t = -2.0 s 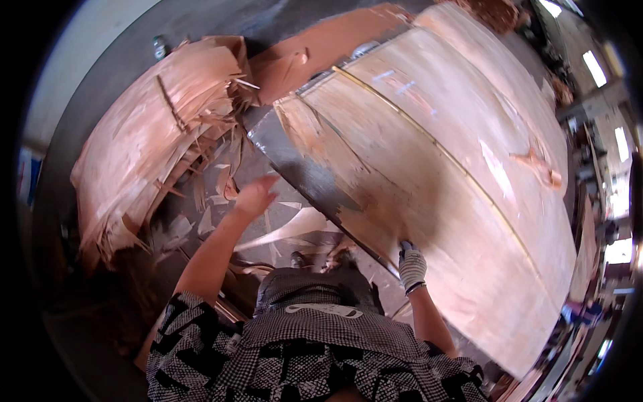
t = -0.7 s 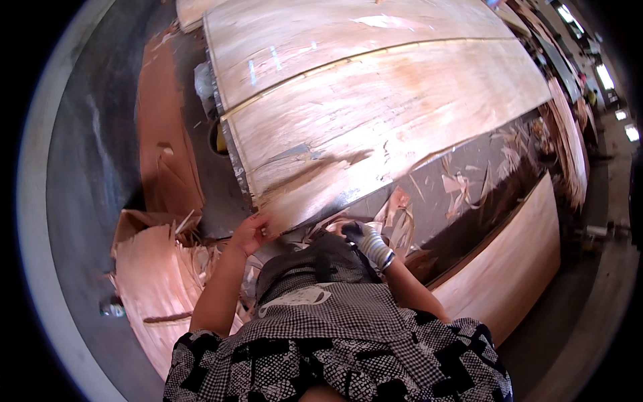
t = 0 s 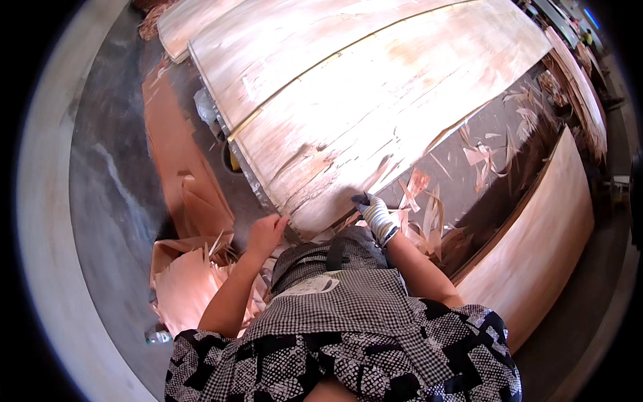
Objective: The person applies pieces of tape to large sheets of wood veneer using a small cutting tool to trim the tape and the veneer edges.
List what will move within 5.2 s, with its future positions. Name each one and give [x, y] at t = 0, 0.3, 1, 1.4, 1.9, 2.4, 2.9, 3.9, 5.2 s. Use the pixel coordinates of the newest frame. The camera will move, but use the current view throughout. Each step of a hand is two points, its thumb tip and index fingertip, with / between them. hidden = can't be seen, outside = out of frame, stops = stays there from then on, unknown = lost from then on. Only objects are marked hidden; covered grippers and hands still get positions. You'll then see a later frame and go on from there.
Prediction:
pale cracked veneer sheet: [367, 116] [368, 112] [365, 121] [353, 122] stops
small dark cutting tool: [359, 201] [364, 201] [372, 208] [340, 198] [283, 182] [231, 169] [190, 158] [216, 176] [235, 235]
white paper tape strip: hidden hidden hidden hidden hidden [203, 120] [198, 139] [220, 151] [227, 222]
left hand: [285, 222]/[279, 225] [294, 204]/[297, 180] [304, 197]/[316, 173] [295, 195]/[308, 172] [240, 179]/[256, 166] [205, 118]/[204, 117] [193, 146]/[204, 142] [206, 156]/[221, 169] [218, 219]/[227, 222]
right hand: [355, 206]/[352, 198] [358, 204]/[357, 197] [367, 211]/[368, 204] [334, 206]/[337, 197] [303, 232]/[311, 217] [204, 202]/[208, 188] [187, 160]/[196, 147] [209, 172]/[213, 171] [226, 226]/[234, 228]

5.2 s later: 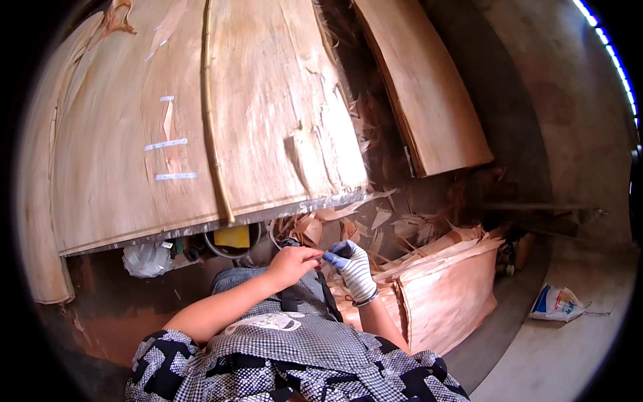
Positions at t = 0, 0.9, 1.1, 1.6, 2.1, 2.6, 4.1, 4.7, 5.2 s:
small dark cutting tool: [340, 249] [382, 157] [368, 154] [358, 142] [363, 142] [372, 145] [371, 129] [348, 142] [315, 133]
white paper tape strip: [323, 255] [374, 151] [359, 153] [354, 146] [357, 145] [369, 137] [364, 124] [338, 142] [311, 137]
left hand: [320, 262]/[324, 254] [299, 169]/[297, 145] [312, 178]/[303, 151] [313, 179]/[301, 152] [313, 171]/[300, 144] [312, 164]/[300, 139] [317, 162]/[317, 139] [328, 175]/[321, 149] [318, 152]/[308, 131]
right hand: [327, 257]/[330, 250] [375, 149]/[373, 154] [360, 152]/[358, 151] [356, 142]/[353, 138] [358, 139]/[357, 138] [373, 137]/[372, 135] [367, 127]/[365, 128] [347, 143]/[346, 142] [314, 134]/[314, 133]

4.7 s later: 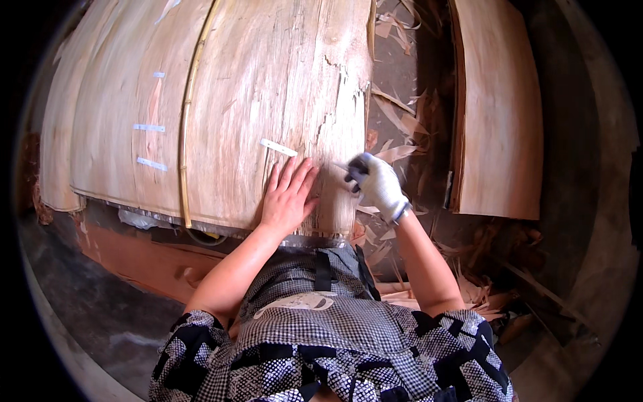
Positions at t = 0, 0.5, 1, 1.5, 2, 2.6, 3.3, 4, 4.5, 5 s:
small dark cutting tool: [355, 171] [321, 143] [334, 164] [375, 133] [351, 114] [372, 115] [395, 109] [285, 182] [405, 214] [360, 251]
white paper tape strip: [341, 167] [311, 148] [319, 154] [363, 123] [349, 106] [365, 94] [392, 98] [276, 179] [400, 201] [356, 240]
left hand: [315, 201]/[315, 169] [313, 171]/[307, 141] [314, 182]/[321, 153] [338, 143]/[341, 115] [336, 127]/[342, 104] [348, 122]/[357, 103] [354, 108]/[357, 95] [260, 203]/[266, 178] [248, 210]/[257, 192] [241, 232]/[251, 217]
right hand: [352, 172]/[352, 169] [317, 146]/[322, 142] [333, 168]/[338, 161] [372, 133]/[371, 133] [346, 112]/[348, 112] [368, 105]/[368, 110] [394, 114]/[394, 113] [280, 183]/[286, 180] [397, 208]/[399, 206] [354, 246]/[354, 244]

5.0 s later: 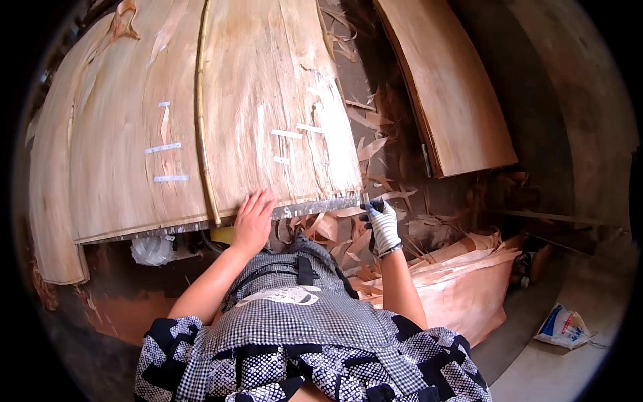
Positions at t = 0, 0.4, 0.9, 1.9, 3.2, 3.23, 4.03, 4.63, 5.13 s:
pale cracked veneer sheet: [271, 100] [273, 108] [269, 89] [257, 54] [275, 77] [272, 67] stops
small dark cutting tool: [373, 207] [372, 181] [355, 176] [219, 219] [339, 261] [339, 260] [314, 277] [311, 286] hidden
white paper tape strip: [366, 199] [365, 173] [345, 170] [190, 228] [235, 231] [227, 233] [141, 251] [130, 251] [184, 267]
left hand: [268, 217]/[274, 200] [307, 206]/[314, 187] [253, 199]/[247, 176] [216, 137]/[227, 133] [300, 193]/[304, 169] [288, 192]/[291, 168] [135, 207]/[119, 204] [132, 204]/[117, 199] [244, 226]/[253, 206]
right hand: [367, 205]/[366, 203] [366, 177]/[365, 179] [346, 175]/[345, 176] [208, 225]/[218, 215] [332, 262]/[331, 257] [332, 262]/[332, 257] [308, 278]/[311, 272] [309, 288]/[311, 285] [369, 329]/[371, 328]

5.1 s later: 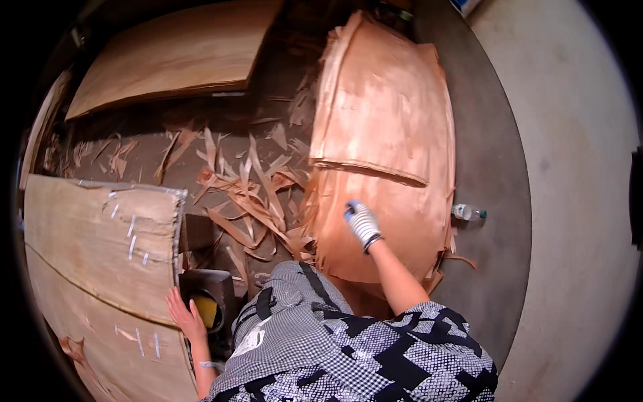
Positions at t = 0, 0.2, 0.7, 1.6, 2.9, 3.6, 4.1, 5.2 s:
small dark cutting tool: hidden hidden hidden [402, 189] [178, 42] hidden [71, 199] [96, 189]
white paper tape strip: [210, 364] [214, 362] [221, 344] [263, 271] [102, 173] [83, 254] [164, 165] [179, 154]
reddish veneer sheet: [374, 106] [378, 110] [373, 109] [348, 129] [160, 89] [57, 259] [86, 258] [128, 241]
left hand: [190, 302]/[175, 289] [206, 300]/[197, 285] [234, 279]/[233, 265] [288, 153]/[290, 145] [77, 130]/[77, 125] unknown
right hand: [349, 212]/[351, 208] [407, 190]/[411, 188] [419, 173]/[420, 176] [398, 182]/[397, 169] [170, 45]/[173, 45] unknown

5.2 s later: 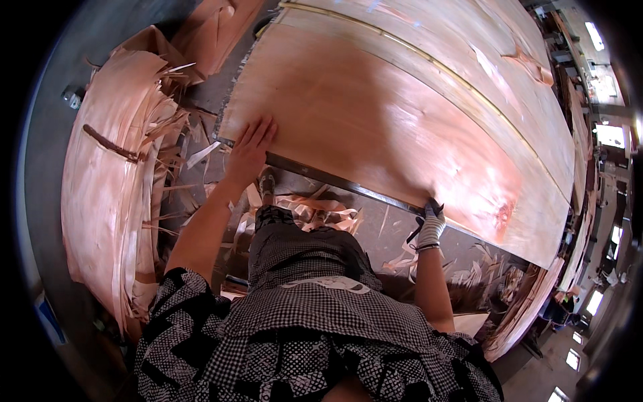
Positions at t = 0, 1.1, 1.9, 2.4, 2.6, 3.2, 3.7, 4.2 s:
small dark cutting tool: [424, 216] [440, 214] [269, 62] [383, 152] [420, 243] [437, 98] [295, 127] [269, 134]
white paper tape strip: [230, 206] [243, 193] [261, 153] [248, 147] [241, 144] [246, 144] [255, 146] hidden
reddish veneer sheet: [372, 131] [375, 132] [337, 118] [355, 116] [374, 128] [358, 113] [303, 116] [313, 127]
left hand: [260, 148]/[274, 124] [274, 122]/[277, 101] [274, 86]/[262, 65] [262, 83]/[257, 63] [259, 80]/[254, 61] [264, 80]/[264, 64] [268, 84]/[267, 67] [271, 84]/[269, 67]
right hand: [428, 202]/[431, 198] [436, 203]/[436, 200] [275, 61]/[284, 65] [388, 159]/[388, 154] [423, 245]/[424, 233] [438, 102]/[441, 95] [304, 134]/[295, 120] [258, 146]/[258, 134]

